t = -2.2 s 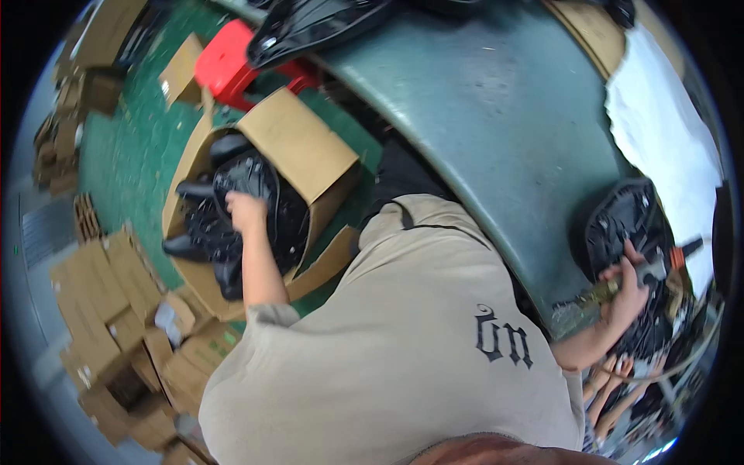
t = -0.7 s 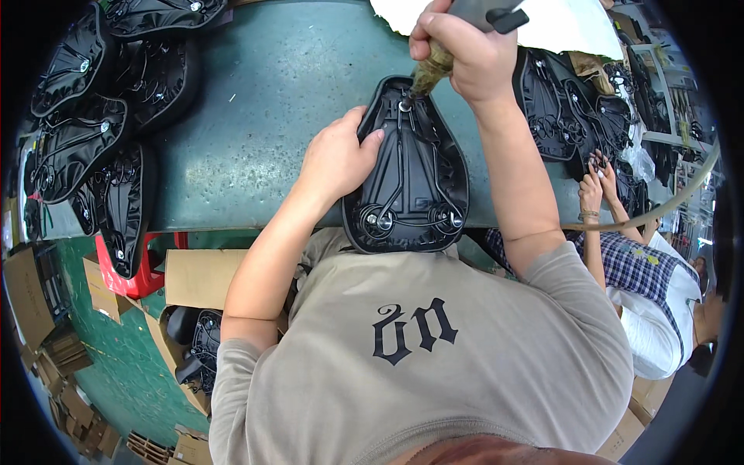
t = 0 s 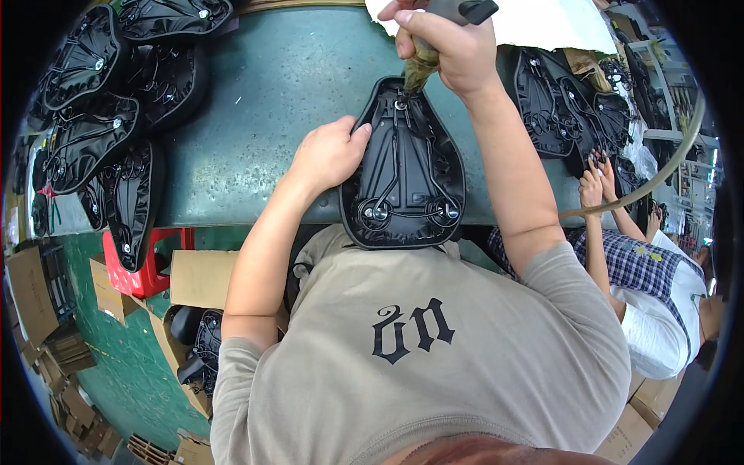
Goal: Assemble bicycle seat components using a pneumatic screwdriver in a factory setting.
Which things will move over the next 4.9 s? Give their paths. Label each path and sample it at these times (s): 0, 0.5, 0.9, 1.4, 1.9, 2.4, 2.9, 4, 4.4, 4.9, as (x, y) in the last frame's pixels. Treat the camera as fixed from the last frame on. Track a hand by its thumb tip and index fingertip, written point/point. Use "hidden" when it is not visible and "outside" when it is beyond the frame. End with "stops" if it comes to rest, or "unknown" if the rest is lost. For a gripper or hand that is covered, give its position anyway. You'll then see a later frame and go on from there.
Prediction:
pneumatic screwdriver: (442, 26) (539, 96) (496, 92) (540, 102) (494, 140) (468, 140) (499, 105) (456, 75) (451, 76) (526, 74)
black bicycle saddle: (403, 170) (345, 140) (340, 138) (334, 145) (317, 138) (309, 146) (323, 150) (194, 390) (236, 430) (233, 447)
left hand: (366, 129)/(351, 132) (315, 125)/(326, 84) (332, 119)/(342, 102) (326, 123)/(327, 105) (325, 137)/(312, 111) (330, 135)/(316, 116) (340, 134)/(331, 121) (209, 387)/(205, 395) (243, 445)/(250, 440) (207, 278)/(194, 282)
right hand: (403, 17)/(404, 6) (538, 82)/(529, 33) (465, 85)/(458, 49) (540, 87)/(538, 36) (434, 138)/(448, 90) (418, 140)/(426, 115) (460, 94)/(468, 59) (430, 78)/(421, 53) (429, 78)/(422, 60) (509, 61)/(503, 53)

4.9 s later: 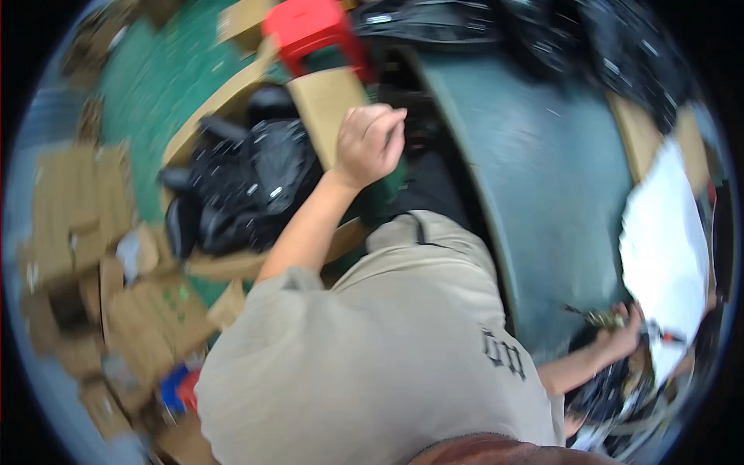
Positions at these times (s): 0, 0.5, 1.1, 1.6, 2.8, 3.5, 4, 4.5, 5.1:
pneumatic screwdriver: (628, 324) (605, 332) (640, 336) (638, 279) (650, 346) (627, 324) (639, 365) (654, 298) (659, 284)
black bicycle saddle: hidden (614, 352) (566, 255) (563, 255) (558, 229) (547, 211) (539, 210) (532, 211) (530, 209)
left hand: (391, 128)/(393, 116) (540, 213)/(557, 221) (533, 251)/(566, 219) (536, 252)/(564, 218) (510, 219)/(546, 178) (556, 214)/(569, 194) (543, 184)/(561, 187) (532, 170)/(557, 183) (526, 175)/(554, 183)
right hand: (632, 309)/(634, 301) (607, 315)/(609, 316) (630, 307)/(648, 304) (623, 247)/(647, 240) (648, 354)/(677, 322) (615, 294)/(635, 296) (641, 373)/(670, 354) (659, 293)/(677, 271) (669, 281)/(683, 259)

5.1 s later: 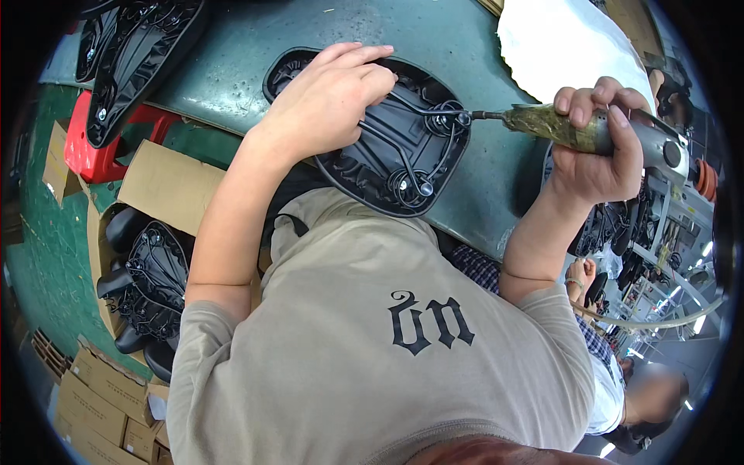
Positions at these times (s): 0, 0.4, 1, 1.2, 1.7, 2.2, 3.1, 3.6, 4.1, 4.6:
pneumatic screwdriver: (604, 134) (583, 116) (589, 115) (592, 135) (559, 108) (562, 111) (558, 179) (551, 172) (612, 235) (610, 184)
black bicycle saddle: (378, 130) (378, 132) (377, 132) (370, 134) (144, 285) (146, 354) (151, 403) (151, 403) (151, 403) hidden
black bicycle saddle: (560, 156) (560, 156) (560, 156) (560, 156) (560, 156) (560, 156) (560, 156) (540, 121) (537, 101) (476, 99)
left hand: (344, 101)/(383, 84) (343, 105)/(379, 88) (343, 105)/(386, 83) (337, 122)/(367, 96) (136, 300)/(134, 309) (140, 372)/(152, 370) (326, 116)/(335, 97) (417, 119)/(445, 61) (483, 113)/(495, 82) (421, 141)/(425, 98)
right hand: (618, 124)/(626, 90) (586, 95)/(592, 74) (581, 103)/(588, 64) (619, 127)/(626, 100) (537, 89)/(542, 79) (537, 90)/(543, 83) (554, 157)/(554, 159) (519, 180)/(528, 162) (611, 215)/(631, 199) (589, 158)/(618, 137)

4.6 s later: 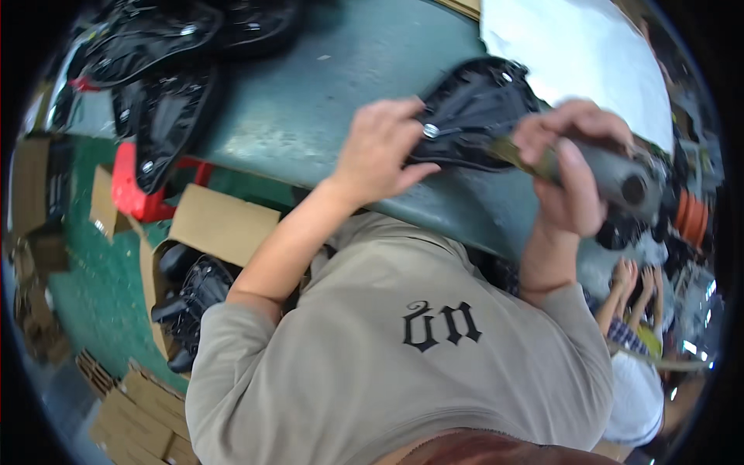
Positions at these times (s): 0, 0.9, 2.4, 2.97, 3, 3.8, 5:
pneumatic screwdriver: (593, 174) (507, 108) (594, 228) (549, 196) (554, 197) (621, 232) (584, 126)
black bicycle saddle: (477, 116) (458, 127) (417, 131) (400, 130) (402, 129) (401, 158) (303, 179)
left hand: (431, 166)/(423, 127) (441, 170)/(423, 100) (411, 138)/(415, 85) (409, 125)/(410, 97) (408, 124)/(410, 99) (378, 128)/(401, 116) (277, 174)/(272, 154)
right hand: (567, 152)/(592, 121) (446, 113)/(460, 89) (565, 211)/(589, 166) (496, 181)/(515, 161) (503, 183)/(524, 157) (640, 228)/(661, 187) (584, 106)/(580, 86)

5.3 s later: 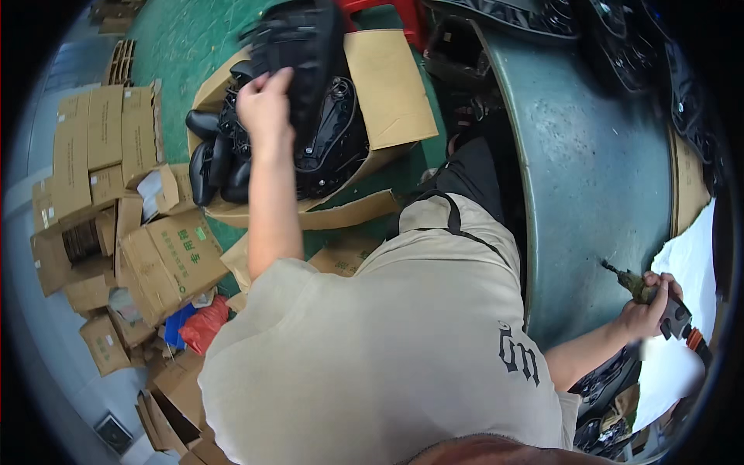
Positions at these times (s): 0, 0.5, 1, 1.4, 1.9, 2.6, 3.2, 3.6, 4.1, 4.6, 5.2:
pneumatic screwdriver: (660, 307) (666, 306) (667, 263) (665, 242) (669, 245) (671, 252) (673, 374) (693, 290) (695, 243) (694, 247) (698, 266)
black bicycle saddle: (296, 58) (230, 160) (245, 192) stops
black bicycle saddle: hidden hidden hidden (300, 339) (298, 346) (207, 329) (562, 254) (563, 253) (562, 254) (556, 250) (563, 241)
left hand: (287, 72)/(276, 74) (224, 169)/(230, 177) (251, 210)/(251, 220) (233, 350)/(233, 360) (268, 332)/(282, 330) (166, 335)/(152, 318) (538, 240)/(544, 210) (591, 200)/(586, 183) (588, 206)/(583, 191) (583, 208)/(574, 197) (586, 201)/(572, 192)
right hand: (663, 287)/(670, 283) (669, 285)/(673, 281) (677, 251)/(682, 242) (673, 226)/(675, 211) (657, 222)/(667, 209) (656, 230)/(671, 214) (682, 350)/(692, 341) (690, 251)/(700, 250) (687, 211)/(687, 212) (681, 221)/(683, 218) (690, 241)/(704, 229)

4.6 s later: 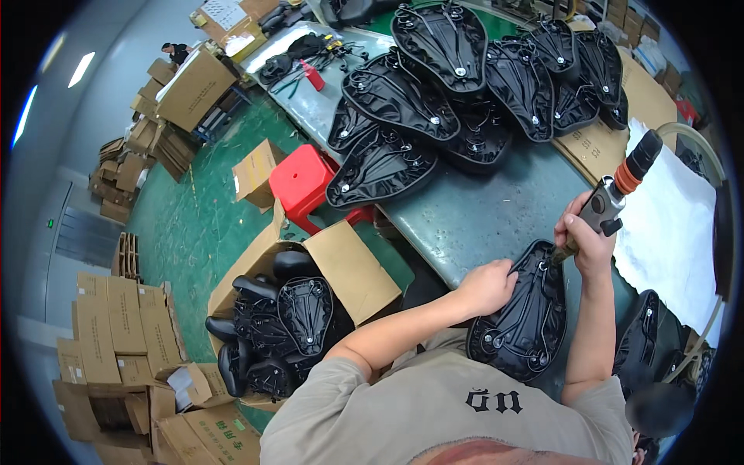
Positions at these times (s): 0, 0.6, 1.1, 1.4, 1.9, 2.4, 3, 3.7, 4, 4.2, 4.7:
pneumatic screwdriver: (596, 214) (615, 217) (617, 247) (617, 248) (618, 248) (619, 252) (620, 253) (619, 243) stops
black bicycle saddle: (523, 316) (528, 305) (525, 297) (524, 297) (523, 297) (519, 286) (519, 277) stops
right hand: (569, 215)/(572, 209) (590, 215)/(597, 189) (595, 244)/(604, 227) (594, 245)/(601, 226) (596, 245)/(603, 227) (596, 246)/(605, 229) (597, 246)/(605, 228) stops

